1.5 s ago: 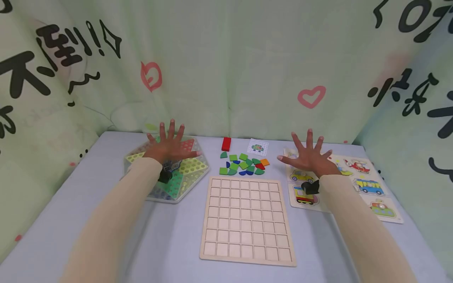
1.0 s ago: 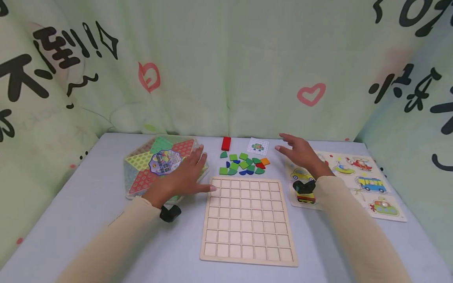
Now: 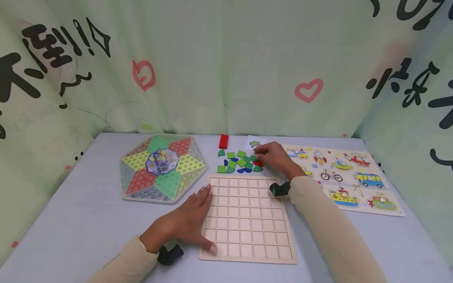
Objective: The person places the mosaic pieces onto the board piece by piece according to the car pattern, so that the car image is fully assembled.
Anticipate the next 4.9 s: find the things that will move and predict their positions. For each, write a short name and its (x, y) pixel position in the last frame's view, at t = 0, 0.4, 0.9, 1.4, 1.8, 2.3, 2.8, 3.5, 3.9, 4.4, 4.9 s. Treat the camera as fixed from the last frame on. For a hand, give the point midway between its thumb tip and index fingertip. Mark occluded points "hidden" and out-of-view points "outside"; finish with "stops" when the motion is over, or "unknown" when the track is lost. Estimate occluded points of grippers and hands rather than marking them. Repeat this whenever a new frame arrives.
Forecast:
dark green quarter-circle tile: (253, 158) (253, 158) (255, 157) (258, 152) (258, 155) (250, 167) (242, 179) (233, 198) stops
right hand: (261, 154) (259, 156) (260, 157) (262, 153) (263, 154) (257, 166) (248, 178) (239, 196) (238, 199) stops

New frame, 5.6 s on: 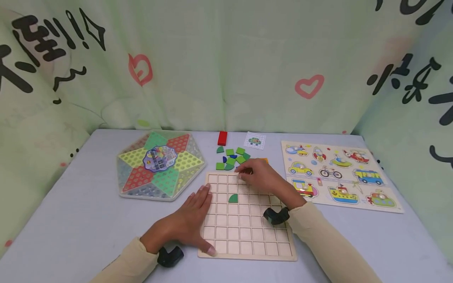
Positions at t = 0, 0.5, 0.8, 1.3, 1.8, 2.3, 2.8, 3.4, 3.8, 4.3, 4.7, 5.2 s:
light green square tile: (241, 160) (241, 160) (241, 160) (239, 160) (239, 160) (240, 161) (243, 160) (245, 167) (247, 174) (245, 188) (243, 198) (243, 200)
right hand: (243, 174) (248, 157) (247, 156) (244, 157) (243, 158) (245, 160) (248, 156) (251, 164) (253, 170) (251, 184) (248, 193) (248, 195)

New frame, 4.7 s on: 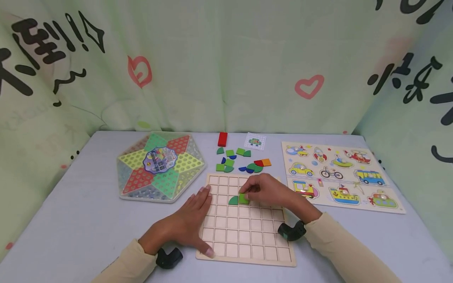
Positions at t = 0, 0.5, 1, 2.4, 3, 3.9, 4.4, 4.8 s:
right hand: (249, 194) (248, 196) (248, 197) (270, 166) (263, 166) stops

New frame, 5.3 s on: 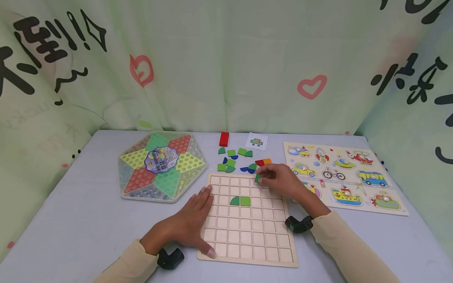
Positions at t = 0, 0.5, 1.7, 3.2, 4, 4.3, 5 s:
dark green quarter-circle tile: (258, 178) (255, 192) (255, 202) stops
right hand: (263, 177) (260, 190) (259, 198) (257, 164) (260, 166) (261, 167) (254, 169)

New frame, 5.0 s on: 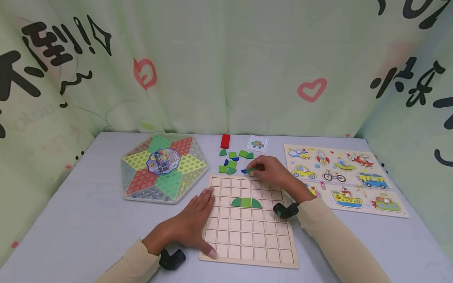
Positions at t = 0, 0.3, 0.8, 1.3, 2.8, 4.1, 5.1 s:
dark green quarter-circle tile: (249, 171) (241, 179) (232, 191) (226, 205) (224, 213) stops
right hand: (255, 171) (248, 178) (238, 190) (232, 200) (229, 211) (241, 168) (236, 162)

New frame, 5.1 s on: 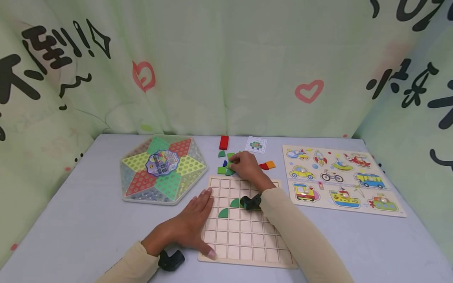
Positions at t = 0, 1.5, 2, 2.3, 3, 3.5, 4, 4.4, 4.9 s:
light green square tile: (231, 165) (239, 173) (236, 192) (235, 203) (234, 212) stops
right hand: (235, 163) (244, 171) (241, 188) (239, 199) (237, 208) (237, 209) (249, 186) (271, 163) (273, 162)

